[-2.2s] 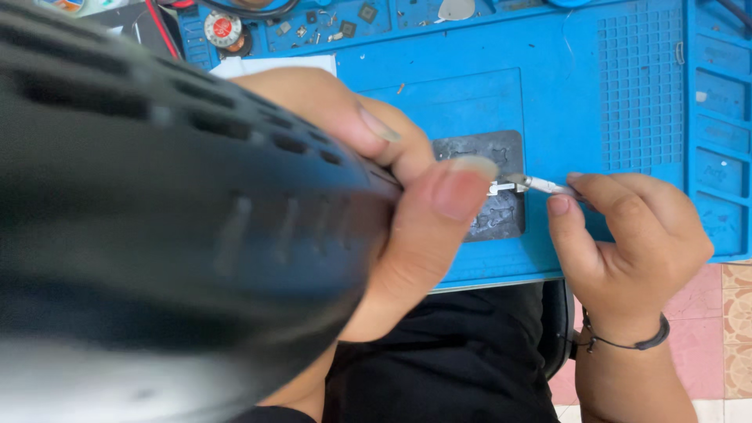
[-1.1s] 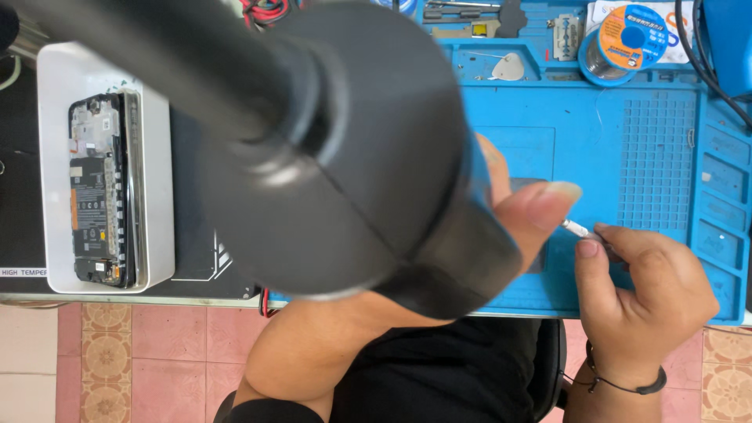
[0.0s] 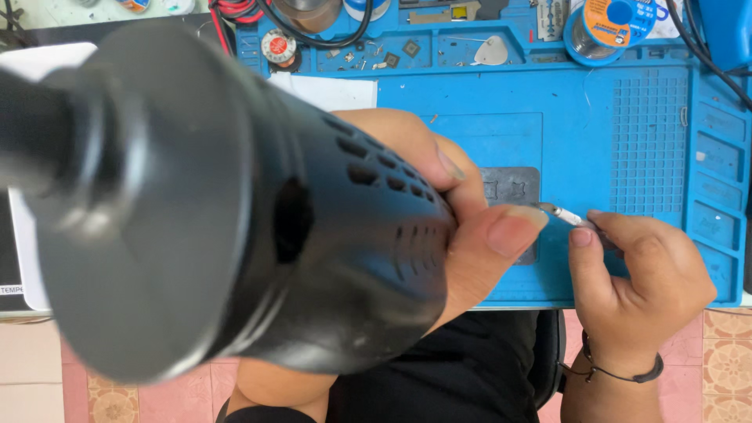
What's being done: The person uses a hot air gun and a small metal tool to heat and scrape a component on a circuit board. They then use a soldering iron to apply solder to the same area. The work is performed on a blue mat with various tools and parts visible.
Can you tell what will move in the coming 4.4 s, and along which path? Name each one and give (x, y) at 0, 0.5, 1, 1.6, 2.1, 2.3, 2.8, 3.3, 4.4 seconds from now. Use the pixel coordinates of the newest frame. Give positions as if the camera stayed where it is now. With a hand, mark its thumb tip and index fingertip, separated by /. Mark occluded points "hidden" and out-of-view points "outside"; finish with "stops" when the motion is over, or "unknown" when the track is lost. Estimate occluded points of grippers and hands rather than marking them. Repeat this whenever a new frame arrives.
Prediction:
black hot air gun: (259, 223) (233, 223) (254, 233) (233, 268) (298, 268) (226, 247) (217, 228) (177, 221) (212, 247)
left hand: (519, 215)/(435, 165) (512, 214)/(426, 175) (469, 207)/(387, 169) (480, 229)/(397, 183) (498, 224)/(416, 178) (481, 217)/(400, 179) (468, 213)/(391, 180) (463, 205)/(381, 176) (486, 226)/(405, 173)

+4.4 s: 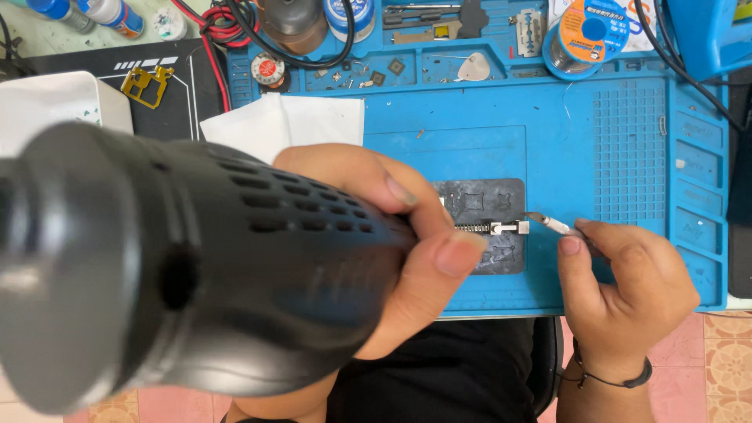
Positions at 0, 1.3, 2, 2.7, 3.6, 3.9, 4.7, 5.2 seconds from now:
black hot air gun: (200, 270) (193, 236) (201, 197) (243, 199) (175, 242) (216, 260) (209, 275) (227, 270)
small metal scraper knife: (558, 227) (548, 236) (551, 229) (550, 233) (549, 233) (531, 246) (516, 251) (509, 250)
left hand: (466, 239)/(385, 192) (467, 220)/(389, 185) (447, 196)/(377, 178) (490, 202)/(407, 179) (459, 211)/(378, 178) (487, 228)/(404, 185) (492, 218)/(406, 180) (483, 227)/(404, 178)
right hand: (575, 235)/(585, 239) (566, 238)/(579, 241) (569, 236)/(580, 244) (561, 234)/(579, 250) (564, 235)/(578, 248) (545, 246)/(562, 242) (528, 253)/(546, 243) (524, 255)/(537, 240)

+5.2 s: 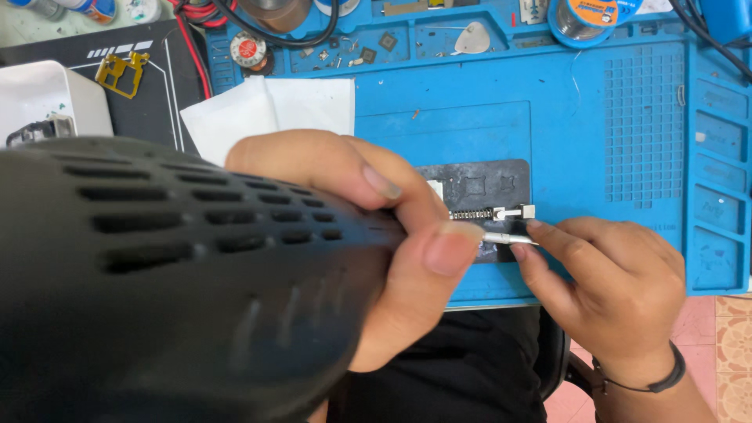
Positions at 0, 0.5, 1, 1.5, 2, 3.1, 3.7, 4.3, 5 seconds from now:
black hot air gun: (170, 282) (198, 280) (182, 267) (205, 277) (230, 274) (240, 258) (224, 239) (229, 258) (233, 260)
left hand: (470, 221)/(377, 167) (461, 235)/(375, 187) (469, 223)/(375, 171) (466, 235)/(371, 183) (480, 244)/(386, 186) (495, 230)/(399, 179) (476, 219)/(382, 159) (473, 228)/(380, 174) (488, 225)/(390, 170)
right hand: (523, 243)/(536, 227) (522, 242)/(532, 226) (531, 235)/(546, 227) (539, 238)/(555, 231) (532, 238)/(550, 233) (530, 241)/(547, 233) (524, 242)/(540, 233) (518, 243)/(531, 233) (517, 241)/(530, 235)

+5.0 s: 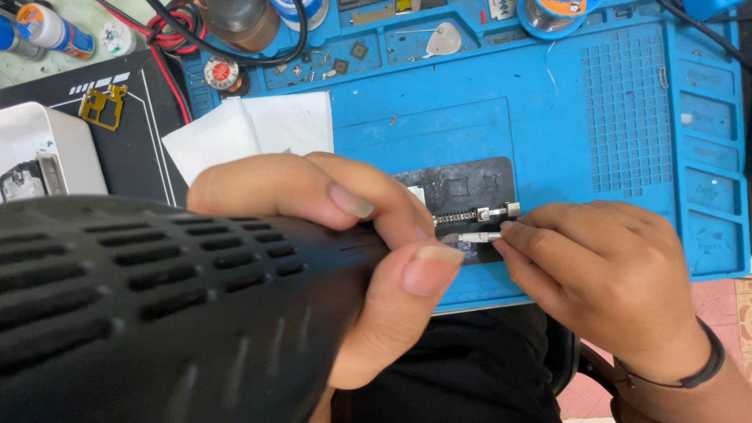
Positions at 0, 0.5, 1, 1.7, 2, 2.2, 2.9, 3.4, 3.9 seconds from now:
black hot air gun: (165, 311) (145, 304) (152, 302) (137, 306) (148, 308) (151, 302) (165, 309) (107, 307) (109, 325)
left hand: (445, 244)/(333, 198) (421, 243)/(312, 202) (429, 245)/(320, 198) (418, 243)/(309, 202) (420, 247)/(317, 189) (412, 257)/(314, 216) (435, 250)/(326, 197) (441, 234)/(321, 187) (437, 270)/(329, 207)

